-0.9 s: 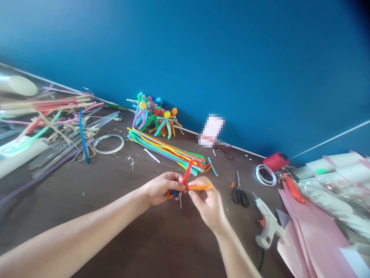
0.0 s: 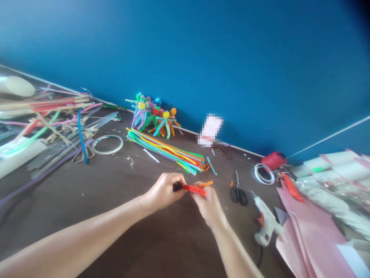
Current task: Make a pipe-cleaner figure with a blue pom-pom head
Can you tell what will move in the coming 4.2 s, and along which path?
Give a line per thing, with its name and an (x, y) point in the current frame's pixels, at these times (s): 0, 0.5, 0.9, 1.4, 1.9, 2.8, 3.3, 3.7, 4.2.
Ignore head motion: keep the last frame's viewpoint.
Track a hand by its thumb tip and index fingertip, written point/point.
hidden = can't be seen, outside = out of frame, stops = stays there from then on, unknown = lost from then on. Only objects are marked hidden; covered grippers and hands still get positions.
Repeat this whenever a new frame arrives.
red and orange pipe-cleaner figure with blue pom-pom head: (188, 188) (186, 185) (188, 183) (185, 181) (185, 186) (186, 183) (187, 184) (186, 194) (175, 166)
left hand: (186, 189)/(184, 190) (190, 186)/(182, 185) (190, 186)/(183, 187) (187, 181)/(183, 181) (184, 188)/(185, 188) (188, 182)/(188, 183) (189, 185)/(188, 185) (193, 200)/(189, 198) (180, 168)/(178, 171)
right hand: (192, 190)/(189, 194) (192, 186)/(190, 187) (192, 185)/(190, 187) (191, 185)/(190, 184) (189, 191)/(186, 187) (190, 188)/(188, 182) (193, 185)/(191, 184) (192, 181)/(193, 183) (199, 164)/(199, 165)

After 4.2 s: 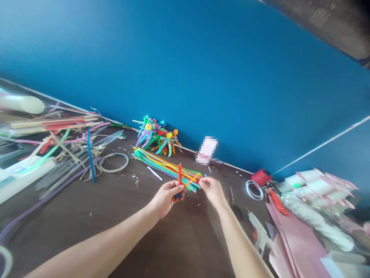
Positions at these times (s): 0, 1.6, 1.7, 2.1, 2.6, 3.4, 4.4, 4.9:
red and orange pipe-cleaner figure with blue pom-pom head: (180, 185) (178, 179) (179, 181) (186, 190) (186, 190) (187, 196) (180, 189) (181, 190)
long red pipe cleaner: hidden hidden hidden (249, 266) (244, 261) (243, 258) (215, 230) (210, 226)
white hot glue gun: (260, 234) (260, 234) (260, 234) (260, 234) (260, 234) (260, 234) (258, 229) (214, 197)
left hand: (185, 186)/(182, 189) (179, 180)/(179, 179) (180, 182)/(180, 182) (188, 190)/(189, 192) (188, 191)/(188, 192) (192, 197)/(191, 197) (185, 189)/(184, 190) (185, 190)/(185, 190)

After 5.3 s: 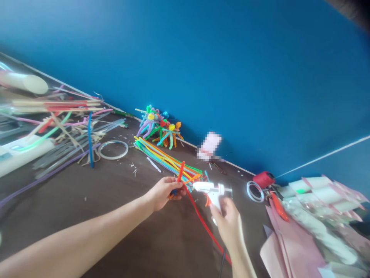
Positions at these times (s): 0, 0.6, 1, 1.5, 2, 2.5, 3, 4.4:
red and orange pipe-cleaner figure with blue pom-pom head: (179, 183) (176, 181) (178, 183) (180, 183) (186, 188) (188, 191) (187, 194) (182, 184)
long red pipe cleaner: (203, 223) (200, 234) (191, 237) (188, 235) (200, 236) (217, 170) (226, 164) (205, 236)
white hot glue gun: (212, 192) (236, 210) (242, 219) stops
left hand: (183, 184)/(184, 186) (181, 180)/(180, 183) (183, 185)/(182, 186) (185, 188)/(184, 190) (184, 194)/(183, 198) (187, 199)/(186, 201) (186, 201)/(182, 203) (182, 187)/(181, 190)
right hand: (213, 204)/(216, 203) (233, 212)/(237, 208) (191, 196)/(187, 184) (187, 194)/(184, 187) (192, 196)/(189, 197) (192, 196)/(190, 200) (190, 197)/(188, 196) (188, 197)/(183, 190)

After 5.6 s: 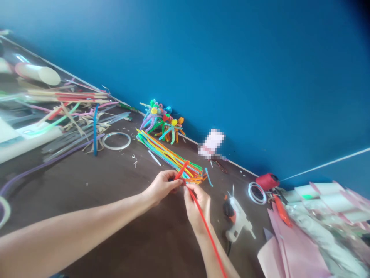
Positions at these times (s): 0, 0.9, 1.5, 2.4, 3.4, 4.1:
red and orange pipe-cleaner figure with blue pom-pom head: (179, 177) (183, 185) (183, 188) (185, 195) (180, 179) (182, 193)
long red pipe cleaner: (208, 229) (201, 229) (209, 182) (209, 179) (208, 235) (203, 170)
left hand: (185, 180)/(181, 182) (180, 187)/(180, 189) (186, 190)/(184, 193) (184, 200)/(183, 200) (183, 183)/(181, 183) (182, 199)/(179, 199)
right hand: (187, 188)/(183, 187) (189, 190)/(185, 189) (190, 187)/(189, 191) (186, 193)/(185, 193) (189, 192)/(183, 189) (186, 196)/(186, 201)

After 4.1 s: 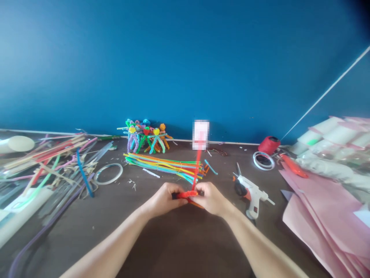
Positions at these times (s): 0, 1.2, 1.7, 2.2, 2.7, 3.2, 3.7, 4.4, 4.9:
red and orange pipe-cleaner figure with blue pom-pom head: (186, 195) (176, 184) (177, 186) (182, 197) (175, 184) (181, 193) (178, 190) stops
long red pipe cleaner: (197, 164) (237, 210) (237, 206) (203, 166) (228, 195) (218, 166) (210, 172) (193, 160) (193, 159)
left hand: (187, 200)/(185, 202) (181, 181)/(184, 181) (186, 184)/(187, 185) (188, 203)/(187, 205) (186, 183)/(185, 185) (188, 196)/(189, 196) (187, 190)/(185, 192) (183, 189)/(189, 186) (176, 188)/(185, 179)
right hand: (189, 196)/(192, 201) (189, 187)/(184, 183) (190, 188)/(184, 189) (189, 193)/(191, 193) (189, 188)/(187, 192) (193, 185)/(194, 189) (192, 185)/(192, 188) (191, 183)/(192, 187) (192, 181)/(194, 186)

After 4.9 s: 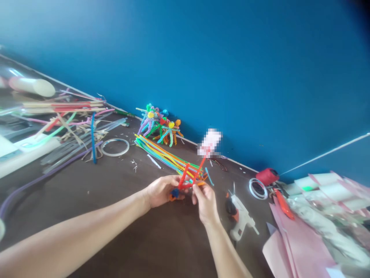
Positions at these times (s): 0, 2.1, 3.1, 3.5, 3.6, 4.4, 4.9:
red and orange pipe-cleaner figure with blue pom-pom head: (182, 187) (175, 184) (178, 181) (173, 178) (172, 178) (178, 190) (179, 213)
long red pipe cleaner: (202, 164) (196, 158) (205, 161) (196, 155) (191, 151) (201, 159) (219, 170)
white hot glue gun: (243, 217) (242, 213) (213, 196) (233, 203) (245, 213) (265, 234) (265, 234)
left hand: (178, 185)/(188, 179) (184, 183)/(183, 183) (183, 185)/(185, 187) (182, 181)/(182, 183) (181, 179)/(181, 180) (188, 189)/(184, 190) (194, 210)/(189, 217)
right hand: (195, 183)/(193, 189) (236, 221)/(240, 230) (212, 215)/(218, 206) (229, 220)/(235, 216) (237, 225)/(240, 224) (226, 231)/(221, 223) (214, 202)/(207, 188)

